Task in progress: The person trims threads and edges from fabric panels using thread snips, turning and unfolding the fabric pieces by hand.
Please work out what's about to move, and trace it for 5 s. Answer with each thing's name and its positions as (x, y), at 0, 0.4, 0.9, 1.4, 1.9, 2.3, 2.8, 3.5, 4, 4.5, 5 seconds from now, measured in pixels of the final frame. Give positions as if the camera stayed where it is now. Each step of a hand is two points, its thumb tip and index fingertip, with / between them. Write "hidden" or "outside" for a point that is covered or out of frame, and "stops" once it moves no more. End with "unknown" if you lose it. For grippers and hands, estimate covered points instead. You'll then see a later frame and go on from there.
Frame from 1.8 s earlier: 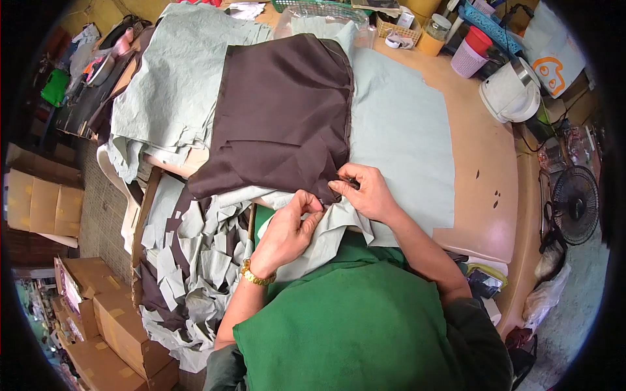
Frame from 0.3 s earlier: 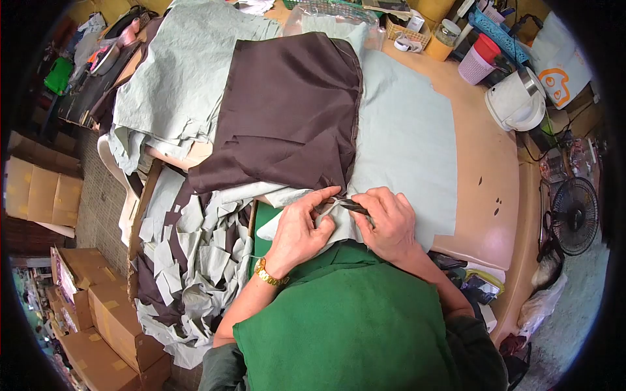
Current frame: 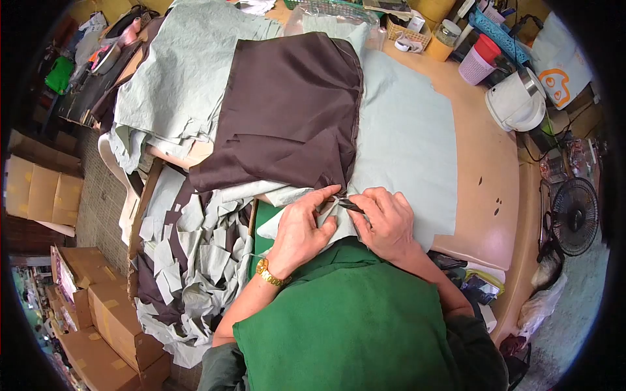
sewn grey-green fabric panel with brown lining: (333, 142) (333, 143) (332, 141) (333, 140) (338, 147) (340, 155) (335, 154) (334, 156) (330, 168) (336, 169) (339, 169)
black thread snips: (351, 205) (347, 202) (346, 200) (377, 200) (364, 228) (350, 256) (340, 253) (338, 253) (423, 156) hidden hidden
left hand: (332, 218)/(336, 186) (333, 222)/(339, 185) (334, 226)/(340, 185) (335, 216)/(330, 180) (305, 215)/(312, 192) (319, 220)/(300, 186) (319, 218)/(297, 184) (322, 221)/(300, 187) (289, 263)/(289, 233) (371, 109)/(368, 75) (353, 134)/(356, 128)
right hand: (355, 213)/(355, 199) (353, 209)/(353, 199) (357, 209)/(354, 199) (361, 204)/(367, 185) (359, 230)/(356, 205) (341, 245)/(334, 234) (338, 244)/(333, 237) (337, 241)/(328, 233) (405, 152)/(407, 143) (364, 82)/(380, 87) (349, 74)/(357, 79)

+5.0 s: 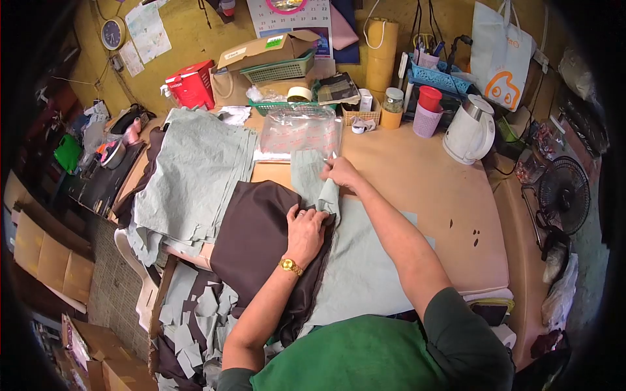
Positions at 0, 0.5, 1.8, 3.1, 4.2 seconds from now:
sewn grey-green fabric panel with brown lining: (321, 252) (320, 258) (324, 272) (290, 266) (320, 269)
black thread snips: hidden hidden (399, 99) (356, 246) (377, 246)
left hand: (323, 223)/(324, 218) (323, 235)/(327, 224) (339, 253)/(327, 247) (338, 256)/(328, 217) (339, 203)/(338, 186)
right hand: (316, 171)/(324, 173) (324, 185)/(337, 182) (356, 118)/(359, 111) (341, 248)/(343, 240) (354, 238)/(362, 240)

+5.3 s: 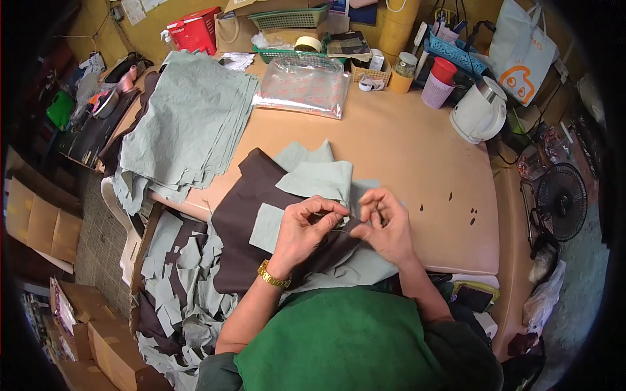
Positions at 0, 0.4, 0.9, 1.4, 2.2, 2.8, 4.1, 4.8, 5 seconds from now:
sewn grey-green fabric panel with brown lining: (293, 215) (292, 211) (294, 206) (299, 202) (301, 205) (301, 207) stops
black thread snips: (379, 219) (363, 249) (386, 216) (374, 217) (386, 204) (376, 231) (357, 221) (354, 225) (354, 229)
left hand: (337, 216)/(344, 212) (343, 217)/(350, 194) (345, 226)/(357, 182) (343, 226)/(359, 182) (356, 229)/(344, 218) (348, 240)/(349, 214) (348, 236)/(355, 208) stops
right hand: (354, 213)/(362, 208) (344, 233)/(351, 228) (357, 209)/(358, 204) (348, 216)/(355, 210) (358, 207)/(365, 216) (353, 231)/(359, 224) (367, 224)/(361, 213) (366, 226)/(361, 218) (366, 228)/(361, 220)

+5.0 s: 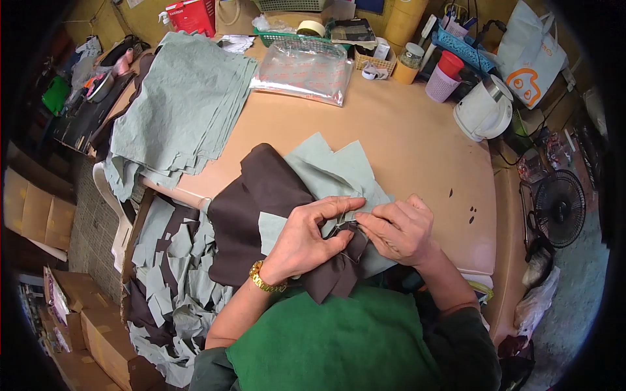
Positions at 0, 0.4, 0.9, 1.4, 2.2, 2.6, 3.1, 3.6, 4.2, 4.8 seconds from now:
sewn grey-green fabric panel with brown lining: (293, 200) (294, 197) (294, 197) (293, 198) (293, 203) (292, 203) (306, 201) (335, 175) (290, 154) outside
black thread snips: (354, 224) (395, 222) (361, 250) (362, 216) (352, 226) (347, 229) (384, 238) (457, 106) (383, 89) (402, 123)
left hand: (349, 237)/(360, 202) (341, 230)/(356, 199) (345, 218)/(354, 195) (347, 233)/(360, 199) (351, 235)/(361, 202) (348, 235)/(359, 207) (319, 141)/(321, 87) (211, 144)/(218, 85) (220, 206)/(207, 175) (288, 42)/outside
right hand: (366, 224)/(362, 215) (376, 223)/(379, 207) (361, 234)/(358, 227) (370, 225)/(368, 206) (373, 227)/(362, 217) (372, 234)/(361, 218) (349, 242)/(360, 205) (435, 126)/(426, 120) (377, 96)/(381, 92) (395, 128)/(402, 120)

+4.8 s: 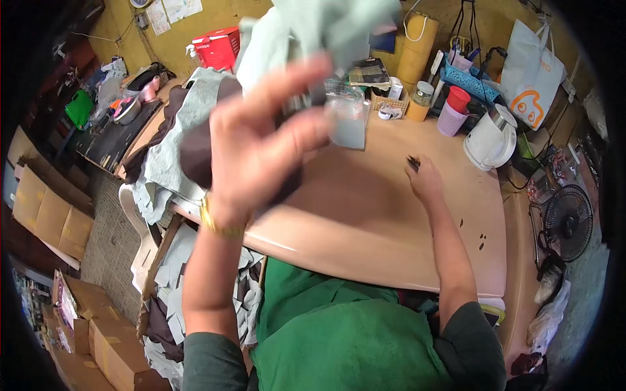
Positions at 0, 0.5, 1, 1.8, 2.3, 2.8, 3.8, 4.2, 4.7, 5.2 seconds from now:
sewn grey-green fabric panel with brown lining: (293, 64) (273, 201) (270, 205) (278, 213) (289, 242) (306, 235) (291, 246) (284, 155) (242, 145) (266, 171)
left hand: (331, 121)/(319, 67) (271, 295)/(267, 271) (264, 319)/(270, 294) (191, 303)/(193, 300) (230, 227)/(236, 228) (288, 176)/(276, 168) (303, 197)/(285, 168) (208, 186)/(202, 169) outside (320, 239)/(316, 183)
right hand: (409, 166)/(415, 158) (354, 177)/(354, 145) (362, 188)/(369, 190) (404, 203)/(386, 199) (313, 216)/(314, 210) (314, 213)/(317, 211) (316, 179)/(314, 173) (398, 12)/(391, 5) (295, 202)/(289, 110) (325, 220)/(324, 206)

